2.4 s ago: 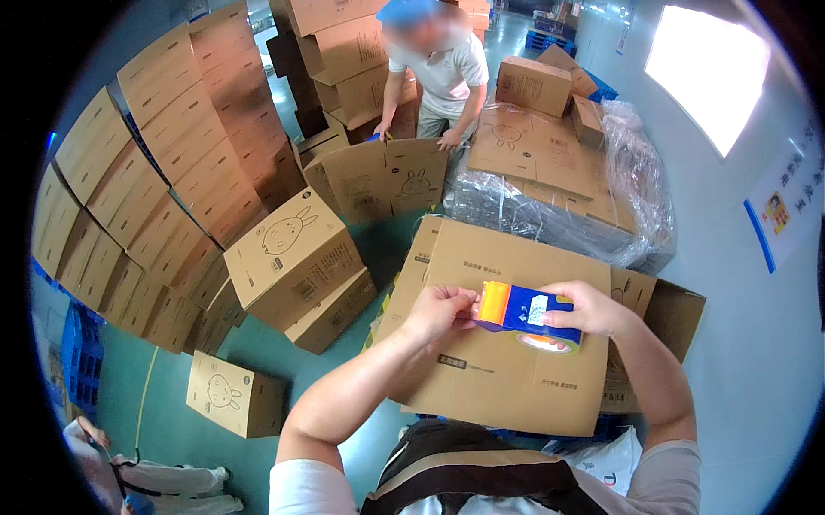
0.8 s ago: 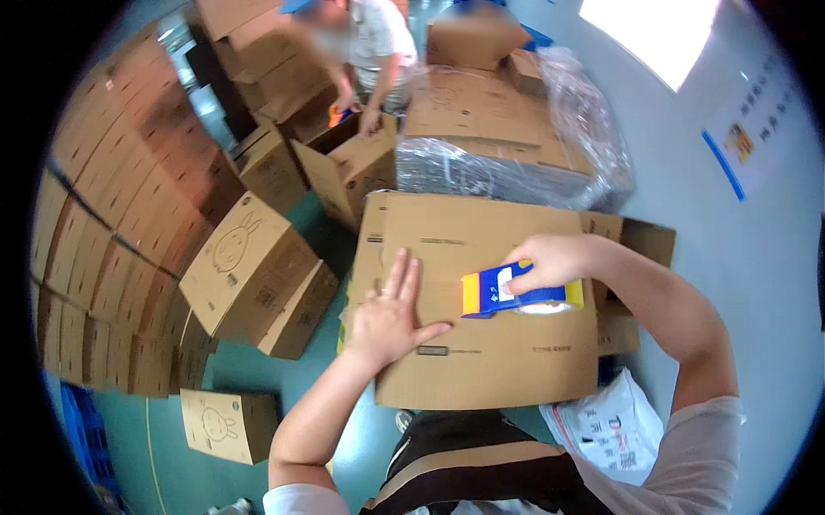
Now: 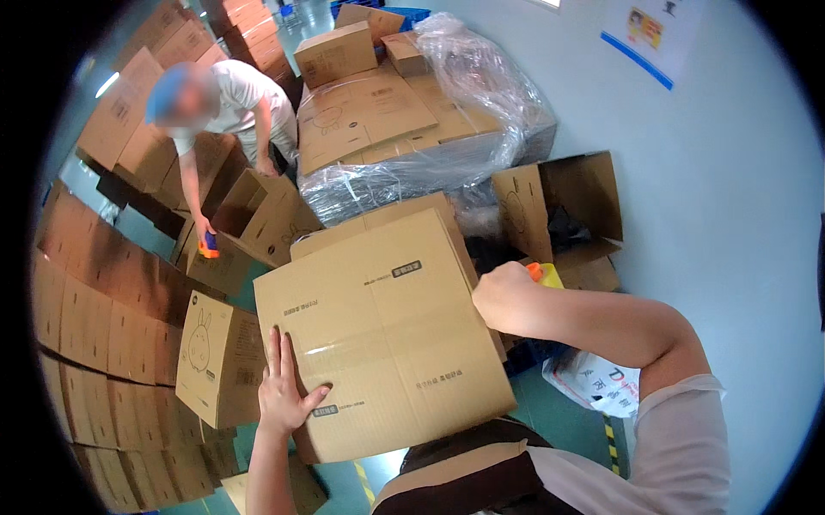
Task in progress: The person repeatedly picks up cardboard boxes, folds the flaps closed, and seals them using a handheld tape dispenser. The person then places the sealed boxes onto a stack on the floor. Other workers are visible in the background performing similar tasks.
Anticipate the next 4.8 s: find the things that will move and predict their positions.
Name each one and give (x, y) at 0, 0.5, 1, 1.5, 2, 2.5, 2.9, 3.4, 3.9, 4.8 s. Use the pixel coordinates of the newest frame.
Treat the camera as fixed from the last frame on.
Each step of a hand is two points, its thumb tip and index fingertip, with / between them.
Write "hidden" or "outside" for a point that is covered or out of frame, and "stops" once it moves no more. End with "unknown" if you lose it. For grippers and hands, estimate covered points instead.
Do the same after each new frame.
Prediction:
blue and orange tape dispenser: (544, 276) (490, 305) (512, 261) (521, 279) (548, 302) (470, 272) (489, 280) (219, 423) (250, 461) (531, 348)
cardboard box with rabbit print: (380, 335) (375, 324) (375, 321) (369, 317) (365, 314) (362, 319) (381, 325) (256, 463) (237, 498) (237, 498)
cardboard box with rabbit print: (310, 329) (310, 329) (310, 329) (310, 329) (310, 329) (310, 329) (310, 329) (310, 329) (310, 329) (387, 306)
left hand: (329, 389)/(280, 335) (319, 381)/(277, 331) (318, 378)/(277, 330) (312, 371)/(275, 326) (310, 376)/(271, 331) (309, 383)/(271, 332) (304, 352)/(274, 352) outside outside (351, 430)/(337, 425)
right hand: (498, 311)/(497, 302) (481, 306)/(478, 289) (480, 294)/(471, 279) (478, 299)/(474, 282) (508, 294)/(514, 286) (453, 292)/(460, 261) (471, 314)/(469, 299) (267, 459)/(243, 437) (258, 467)/(253, 466) (509, 361)/(515, 356)

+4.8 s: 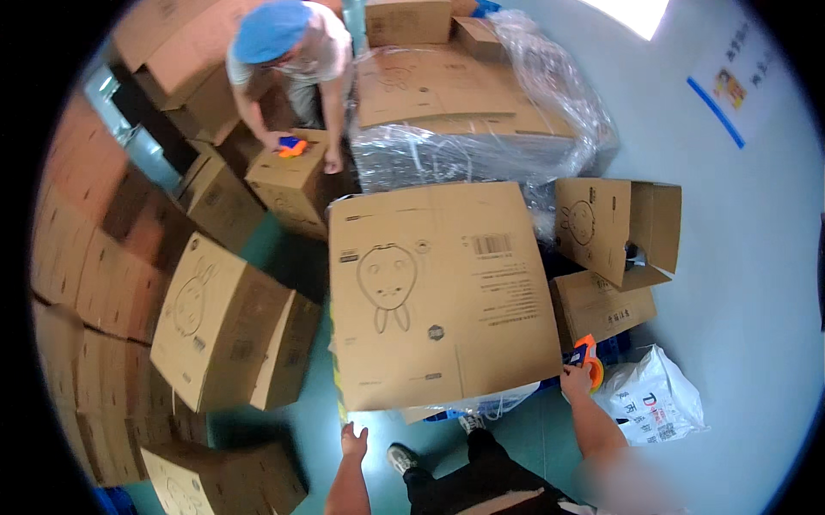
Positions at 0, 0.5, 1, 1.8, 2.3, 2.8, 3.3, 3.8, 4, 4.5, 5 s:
blue and orange tape dispenser: (584, 362) (584, 359) (630, 324) (621, 295) (635, 289) (710, 202) (599, 223) (559, 390) (565, 247) (577, 92) (637, 254)
cardboard box with rabbit print: (441, 294) (448, 285) (462, 321) (439, 415) (457, 423) (521, 321) (503, 331) (519, 342) (509, 330) (502, 358) (494, 338)
left hand: (367, 429)/(349, 422) (345, 397)/(333, 397) (240, 397)/(256, 400) (163, 305)/(149, 309) (183, 357)/(150, 304) (187, 285)/(203, 197) (466, 336)/(457, 257) (379, 314)/(394, 301) (349, 283)/(337, 262) (386, 319)/(305, 291) (366, 315)/(334, 284)
right hand: (560, 373)/(564, 368) (559, 362)/(569, 361) (620, 343)/(627, 349) (660, 368)/(634, 327) (664, 345)/(632, 310) (694, 220)/(671, 183) (584, 304)/(570, 265) (626, 443)/(578, 406) (570, 335)/(556, 301) (575, 152)/(575, 113) (611, 278)/(611, 266)

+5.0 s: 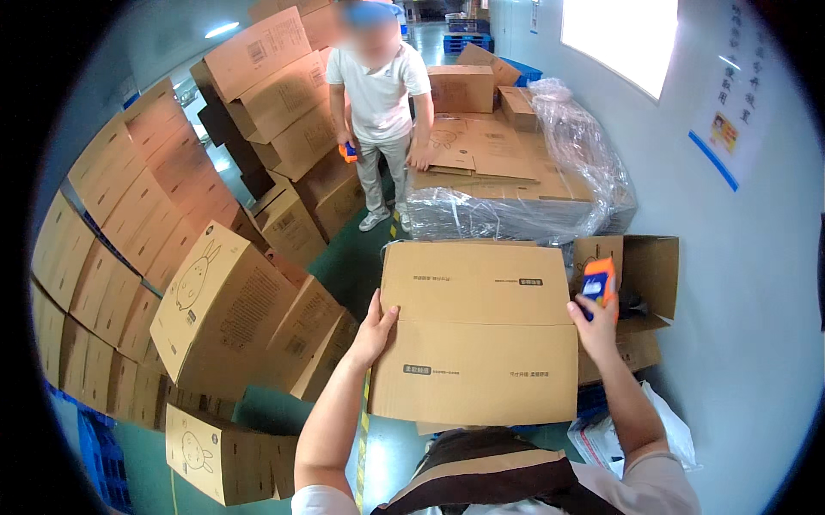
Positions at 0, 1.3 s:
blue and orange tape dispenser: (597, 287) (518, 320)
cardboard box with rabbit print: (474, 332) (497, 345)
left hand: (396, 307)/(380, 290) (462, 313)/(476, 319)
right hand: (572, 305)/(578, 298) (536, 322)/(513, 303)

